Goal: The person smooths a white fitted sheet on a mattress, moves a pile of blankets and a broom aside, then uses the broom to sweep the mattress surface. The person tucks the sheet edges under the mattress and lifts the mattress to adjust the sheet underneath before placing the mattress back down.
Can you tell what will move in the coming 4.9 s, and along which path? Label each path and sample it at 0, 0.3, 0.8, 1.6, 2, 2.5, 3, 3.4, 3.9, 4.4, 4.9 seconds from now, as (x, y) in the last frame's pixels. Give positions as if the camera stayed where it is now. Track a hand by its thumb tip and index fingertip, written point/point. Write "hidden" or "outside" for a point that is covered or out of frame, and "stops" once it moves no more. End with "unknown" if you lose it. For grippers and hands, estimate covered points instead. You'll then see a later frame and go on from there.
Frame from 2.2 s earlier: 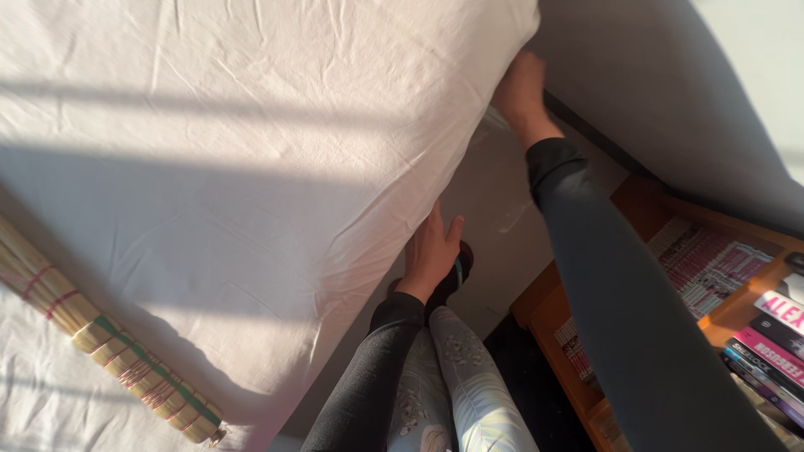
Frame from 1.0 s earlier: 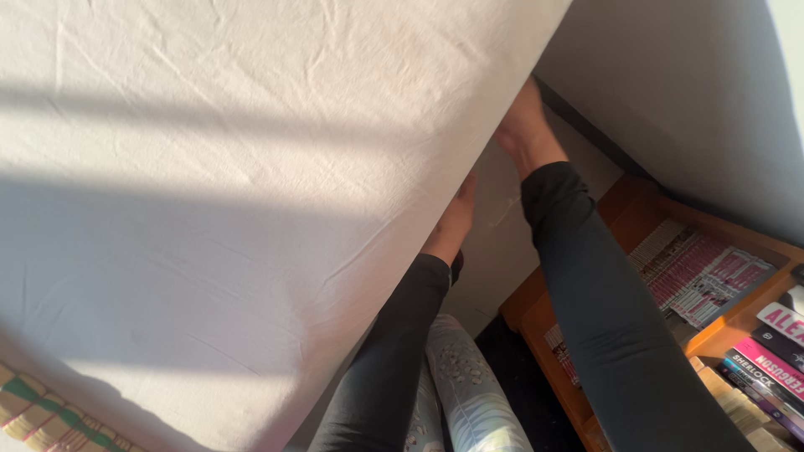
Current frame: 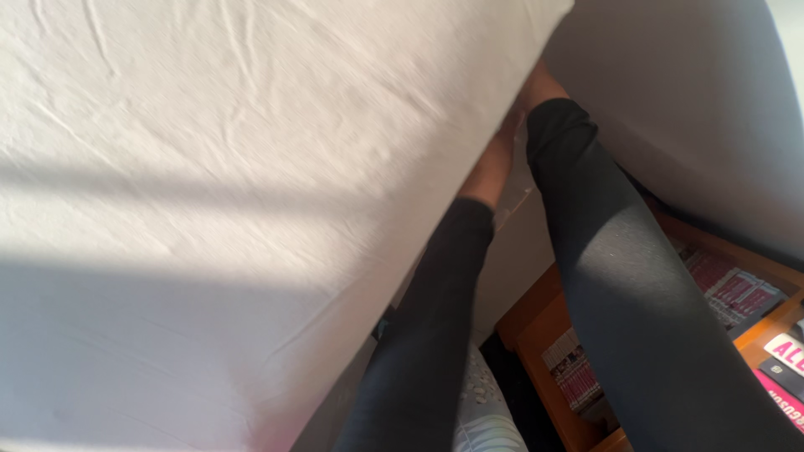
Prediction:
straw hand broom: outside outside outside outside (82, 240) (47, 205) (77, 104) (226, 116) outside outside hidden
left hand: (510, 140)/(469, 143) (501, 170)/(450, 140) (443, 243)/(393, 221) (359, 386)/(315, 377) (253, 386)/(215, 394) (257, 412)/(218, 394) outside/(185, 422) outside/(160, 430) outside outside outside
right hand: (475, 22)/(463, 20) (485, 28)/(486, 10) (404, 202)/(404, 174) (468, 250)/(466, 229) (467, 292)/(463, 276) (236, 365)/(246, 315) (275, 288)/(297, 264) (389, 329)/(423, 315) outside/(188, 422) outside outside

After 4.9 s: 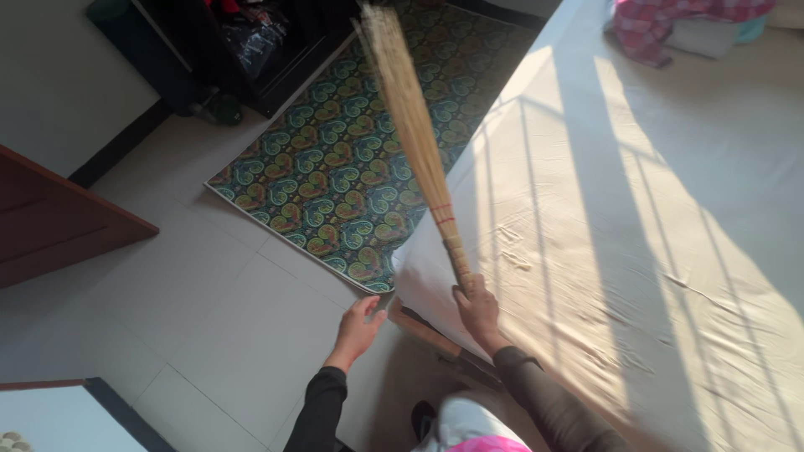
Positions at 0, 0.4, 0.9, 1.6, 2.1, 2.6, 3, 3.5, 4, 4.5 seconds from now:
straw hand broom: (422, 157) (363, 123) (360, 81) (362, 8) outside outside (455, 14) (478, 37) (446, 1) outside
left hand: (385, 312)/(378, 297) (335, 262)/(330, 249) (334, 197)/(333, 186) (343, 122)/(347, 117) (357, 106)/(360, 106) (401, 117)/(400, 118) (431, 133)/(429, 134) (450, 143)/(447, 144) (437, 111)/(435, 111) (414, 46)/(408, 50)
right hand: (454, 285)/(469, 282) (404, 240)/(417, 235) (374, 191)/(388, 187) (336, 116)/(350, 120) (346, 100)/(359, 107) (389, 108)/(400, 116) (422, 125)/(432, 133) (438, 137)/(448, 147) (425, 103)/(435, 111) (403, 42)/(409, 48)

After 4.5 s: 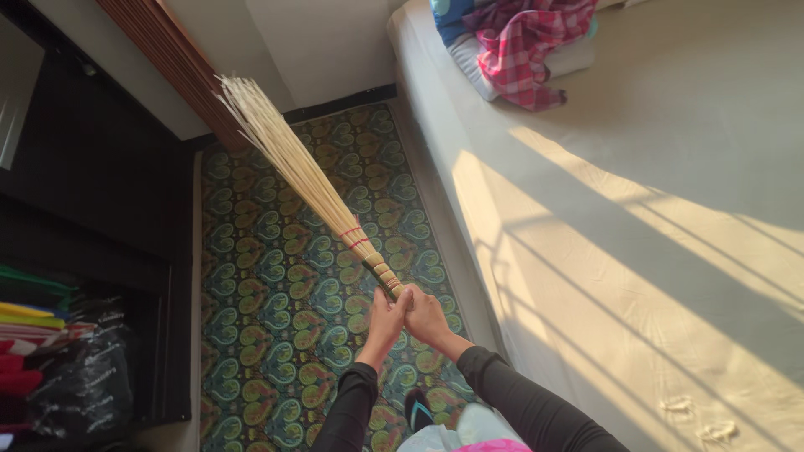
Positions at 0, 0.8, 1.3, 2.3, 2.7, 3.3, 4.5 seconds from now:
straw hand broom: (319, 195) (317, 80) (340, 29) (693, 337) outside (739, 415) hidden
left hand: (407, 290)/(394, 287) (402, 168)/(392, 169) (421, 135)/(411, 134) (486, 272)/(498, 258) (498, 303)/(511, 290) (489, 295)/(502, 279) (506, 294)/(518, 276)
right hand: (395, 299)/(401, 294) (396, 182)/(402, 173) (412, 152)/(417, 139) (544, 359)/(547, 378) outside (628, 432)/outside (531, 327)/(538, 330)

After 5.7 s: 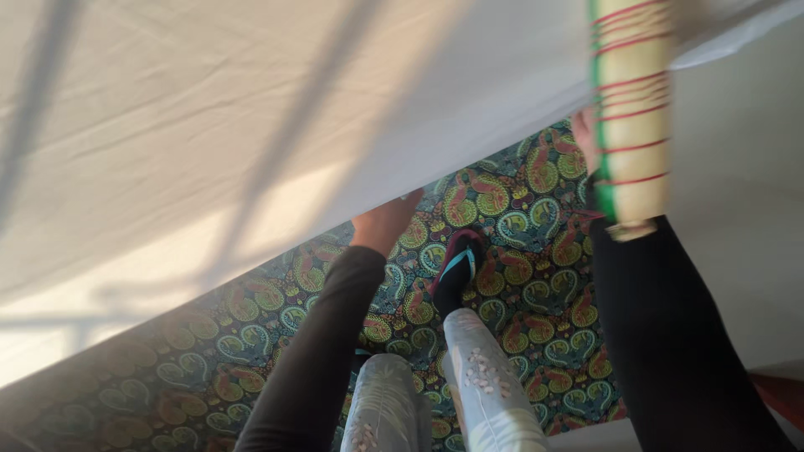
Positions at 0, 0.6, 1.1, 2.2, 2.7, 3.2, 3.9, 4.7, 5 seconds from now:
left hand: (423, 186)/(412, 165) (527, 176)/(508, 150) (579, 146)/(556, 134) (588, 141)/(563, 107) (669, 127)/(639, 98) (668, 123)/(650, 96) (643, 135)/(631, 114) (456, 181)/(405, 153) (398, 204)/(371, 191)
right hand: (577, 95)/(593, 82) (600, 48)/(610, 37) (707, 23)/(689, 26) (716, 54)/(712, 35) (683, 55)/(676, 44) (711, 45)/(733, 19) (716, 21)/(728, 6) (482, 195)/(462, 137) (465, 192)/(449, 133)

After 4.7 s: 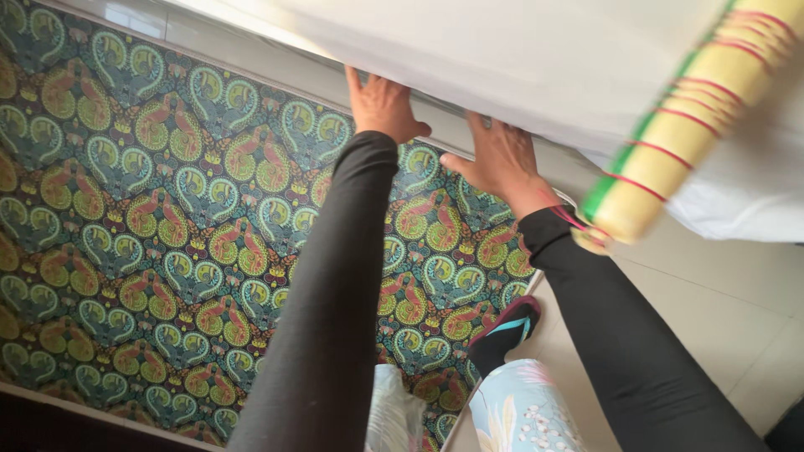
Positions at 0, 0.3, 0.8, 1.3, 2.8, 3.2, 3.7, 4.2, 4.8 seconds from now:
left hand: (428, 133)/(410, 66) (363, 101)/(350, 62) (293, 95)/(253, 20) (309, 106)/(288, 40) outside outside outside outside outside
right hand: (441, 159)/(471, 93) (429, 143)/(462, 84) (456, 145)/(468, 89) (484, 150)/(496, 116) (63, 63)/(100, 13) (123, 71)/(149, 17) outside outside outside

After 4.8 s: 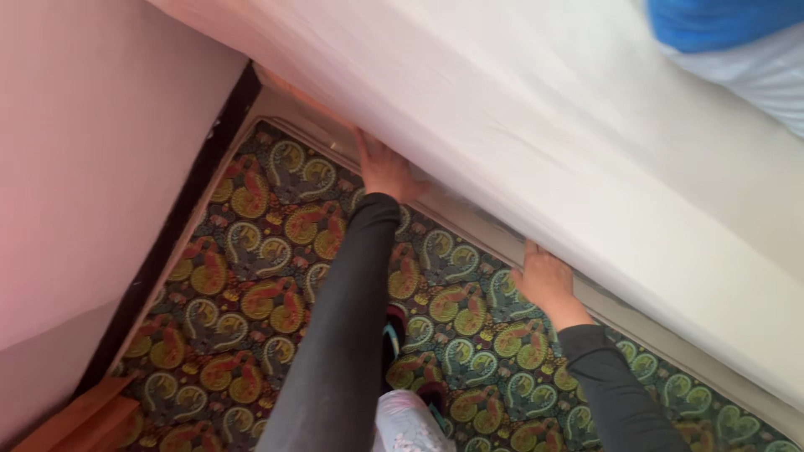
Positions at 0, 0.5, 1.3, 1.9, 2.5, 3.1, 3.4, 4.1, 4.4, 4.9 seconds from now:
left hand: (432, 185)/(410, 127) (351, 105)/(327, 62) (318, 77)/(313, 72) (333, 181)/(341, 180) (349, 285)/(346, 268) outside outside outside outside outside
right hand: (514, 270)/(532, 234) (399, 179)/(410, 122) (432, 191)/(431, 145) (396, 245)/(397, 194) outside/(511, 403) outside outside outside outside outside

